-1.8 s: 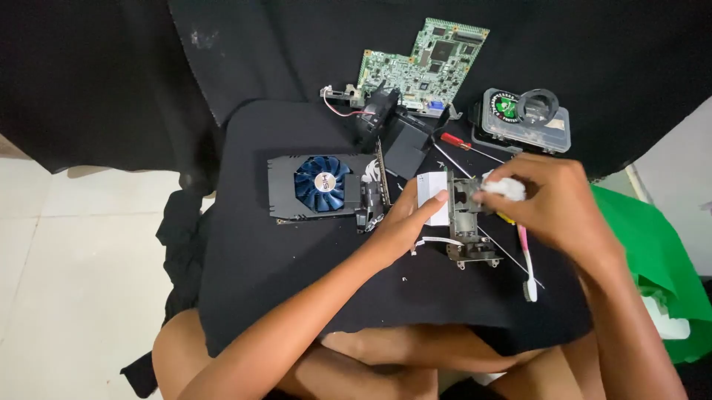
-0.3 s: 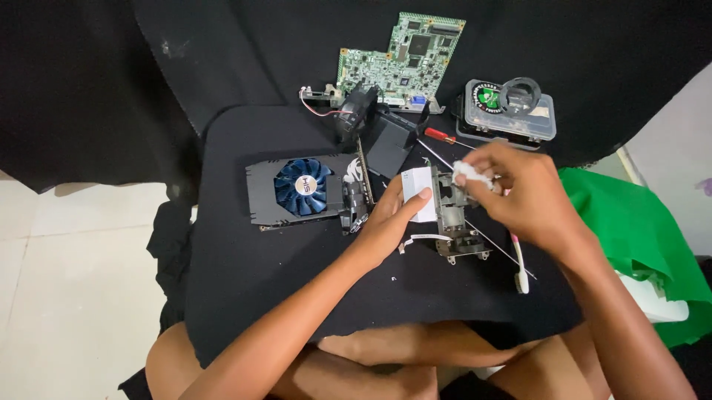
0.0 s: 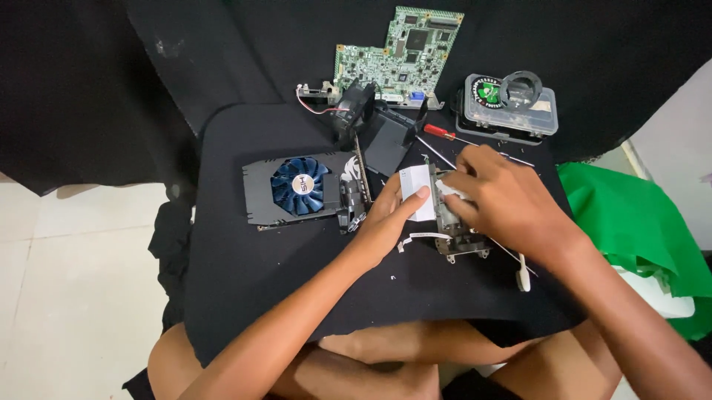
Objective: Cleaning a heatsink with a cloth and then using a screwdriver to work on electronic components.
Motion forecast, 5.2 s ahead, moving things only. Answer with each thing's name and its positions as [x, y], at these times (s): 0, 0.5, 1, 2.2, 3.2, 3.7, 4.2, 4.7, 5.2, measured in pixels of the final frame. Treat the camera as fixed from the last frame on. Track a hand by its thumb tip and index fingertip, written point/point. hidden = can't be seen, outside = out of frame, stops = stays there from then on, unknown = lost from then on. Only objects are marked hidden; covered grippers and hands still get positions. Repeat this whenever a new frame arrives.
metal lens assembly with heatsink: [445, 209] [446, 212] [449, 208] [449, 207] [449, 208] [449, 209] [448, 198] [444, 165] [435, 184]
crumpled white cleaning cloth: [449, 191] [455, 205] [489, 192] [509, 195] [507, 192] [505, 194] [509, 180] [504, 137] [487, 159]
left hand: [427, 189]/[421, 173] [429, 193]/[427, 178] [433, 197]/[431, 174] [427, 204]/[420, 172] [427, 205]/[422, 176] [426, 206]/[421, 178] [402, 176]/[416, 161] [405, 141]/[418, 126] [399, 164]/[409, 149]
right hand: [450, 196]/[453, 188] [466, 213]/[458, 203] [468, 220]/[454, 187] [468, 199]/[477, 175] [471, 195]/[477, 179] [468, 188]/[476, 182] [469, 168]/[484, 164] [467, 131]/[475, 129] [456, 161]/[464, 156]

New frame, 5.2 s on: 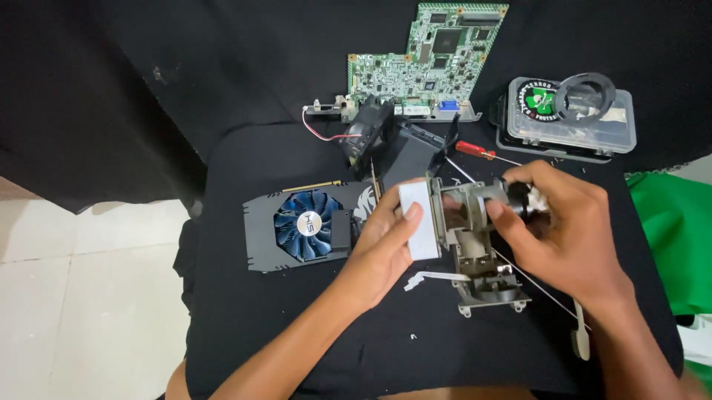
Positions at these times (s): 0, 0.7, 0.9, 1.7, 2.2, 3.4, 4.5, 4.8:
metal lens assembly with heatsink: [465, 231] [462, 226] [459, 225] [446, 222] [448, 225] [467, 226] [458, 224] [459, 224]
crumpled white cleaning cloth: [536, 201] [535, 199] [533, 198] [480, 205] hidden [472, 206] [552, 215] [549, 221]
left hand: [419, 209]/[433, 185] [413, 204]/[432, 181] [413, 200]/[432, 179] [424, 206]/[422, 173] [435, 220]/[431, 178] [450, 237]/[433, 182] [440, 221]/[431, 178] [440, 218]/[432, 175]
right hand: [493, 203]/[504, 194] [489, 200]/[502, 189] [488, 204]/[500, 189] [488, 218]/[478, 189] [460, 211]/[467, 215] [465, 211]/[505, 173] [510, 210]/[510, 206] [494, 224]/[494, 204]

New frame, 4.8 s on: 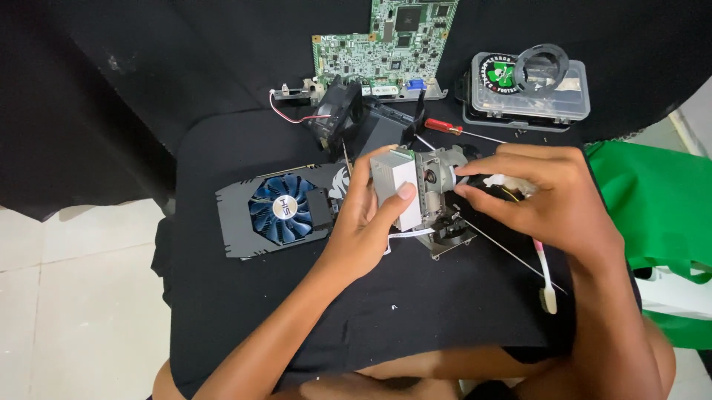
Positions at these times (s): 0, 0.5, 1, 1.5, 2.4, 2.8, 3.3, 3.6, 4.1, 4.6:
metal lens assembly with heatsink: [426, 194] [424, 194] [425, 194] [430, 198] [422, 201] [424, 198] [420, 200] [420, 198] [424, 200] [434, 208]
crumpled white cleaning cloth: [507, 183] [511, 187] [505, 179] [511, 180] [442, 179] [444, 186] [447, 194] [432, 197] [435, 202] [475, 188]
left hand: [407, 188]/[398, 150] [405, 186]/[398, 150] [408, 191]/[399, 150] [408, 192]/[403, 148] [406, 188]/[402, 143] [408, 189]/[402, 144] [408, 189]/[401, 143] [404, 184]/[399, 143] [408, 186]/[403, 145] [426, 212]/[422, 156]
right hand: [459, 191]/[457, 172] [462, 190]/[461, 183] [466, 184]/[462, 160] [466, 185]/[469, 172] [438, 190]/[442, 172] [433, 196]/[431, 192] [436, 196]/[432, 187] [429, 208]/[421, 189] [432, 213]/[423, 204] [461, 184]/[458, 185]

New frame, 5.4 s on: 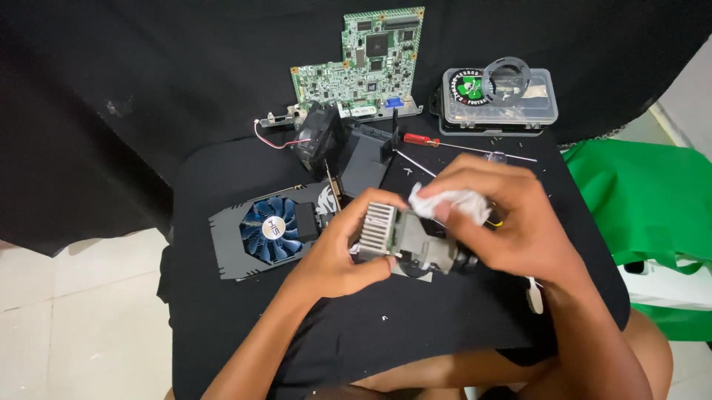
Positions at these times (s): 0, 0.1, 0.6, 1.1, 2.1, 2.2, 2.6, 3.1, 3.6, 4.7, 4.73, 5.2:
metal lens assembly with heatsink: [412, 240] [408, 240] [406, 240] [408, 239] [411, 222] [411, 219] [407, 210] [419, 190] [418, 212] [453, 252] [452, 252] [440, 251]
crumpled white cleaning cloth: [451, 204] [442, 219] [429, 217] [455, 198] [486, 164] [481, 164] hidden hidden hidden [495, 181] [493, 185] [468, 220]
left hand: [390, 259]/[406, 217] [382, 254]/[399, 215] [387, 255]/[398, 217] [383, 254]/[398, 216] [397, 253]/[391, 209] [406, 257]/[393, 218] [426, 253]/[443, 265] [423, 274]/[352, 156] [421, 267]/[413, 213] [441, 269]/[442, 256] [440, 269]/[442, 256] [437, 260]/[438, 261]
right hand: [439, 205]/[416, 198] [422, 226]/[412, 213] [410, 216]/[396, 209] [434, 193]/[425, 191] [477, 148]/[476, 170] [475, 151]/[472, 158] [421, 221]/[428, 217] [435, 181]/[442, 173] [433, 210]/[439, 187] [471, 180]/[472, 169] [468, 188]/[467, 178] [444, 229]/[436, 229]

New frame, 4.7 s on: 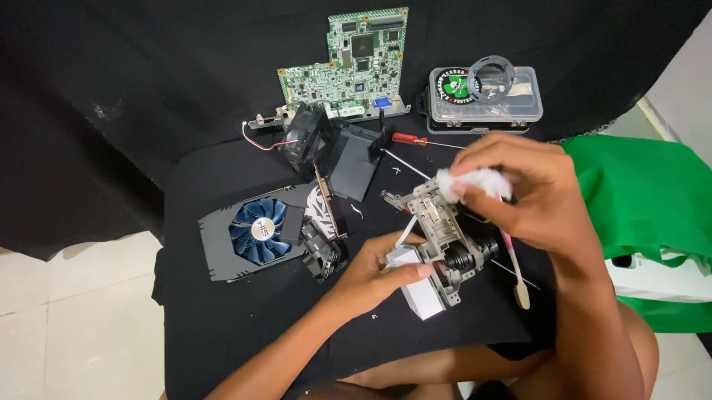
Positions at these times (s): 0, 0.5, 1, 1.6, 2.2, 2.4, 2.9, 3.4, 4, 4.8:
metal lens assembly with heatsink: [441, 250] [426, 249] [425, 248] [420, 241] [413, 242] [413, 249] [405, 262] stops
crumpled white cleaning cloth: [475, 184] [452, 219] [473, 204] [469, 214] [457, 218] [450, 227] [451, 215] [465, 174] [459, 179] [506, 155]
left hand: [428, 267]/[431, 255] [424, 258]/[426, 259] [408, 265]/[419, 253] [404, 250]/[412, 210] [425, 300]/[406, 235] [426, 308]/[412, 259] [397, 294]/[368, 242] [335, 285]/[303, 213] [340, 268]/[322, 208] [356, 209]/[336, 196]
right hand: [452, 187]/[450, 177] [430, 227]/[421, 228] [452, 169]/[447, 207] [438, 221]/[451, 242] [435, 227]/[449, 246] [427, 238]/[439, 253] [423, 240]/[422, 241] [432, 159]/[454, 174] [427, 163]/[452, 184] [493, 155]/[496, 150]

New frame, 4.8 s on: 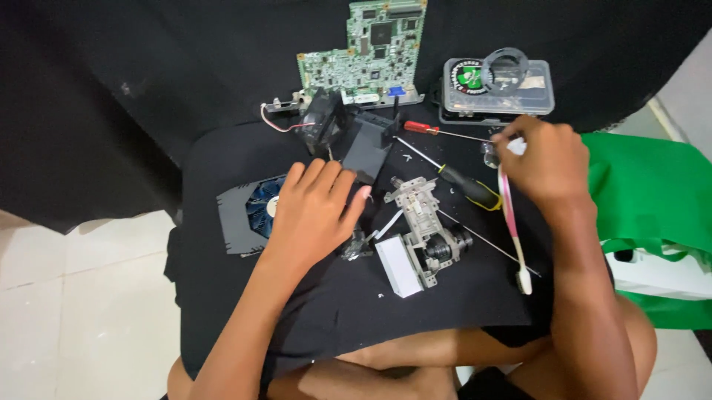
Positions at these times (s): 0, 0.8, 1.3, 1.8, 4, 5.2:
metal lens assembly with heatsink: [419, 238] [419, 238] [409, 249] [490, 263] [389, 240] [389, 240]
crumpled white cleaning cloth: [516, 146] [453, 150] stops
left hand: [370, 191]/[350, 178] [325, 173]/[324, 142] [308, 168]/[310, 143] [358, 278]/[397, 261] [508, 375]/[500, 374] [521, 376]/[527, 381]
right hand: [503, 145]/[506, 141] [411, 293]/[382, 179] [423, 307]/[403, 227] [515, 347]/[467, 219] [385, 186]/[375, 157] [407, 294]/[413, 238]

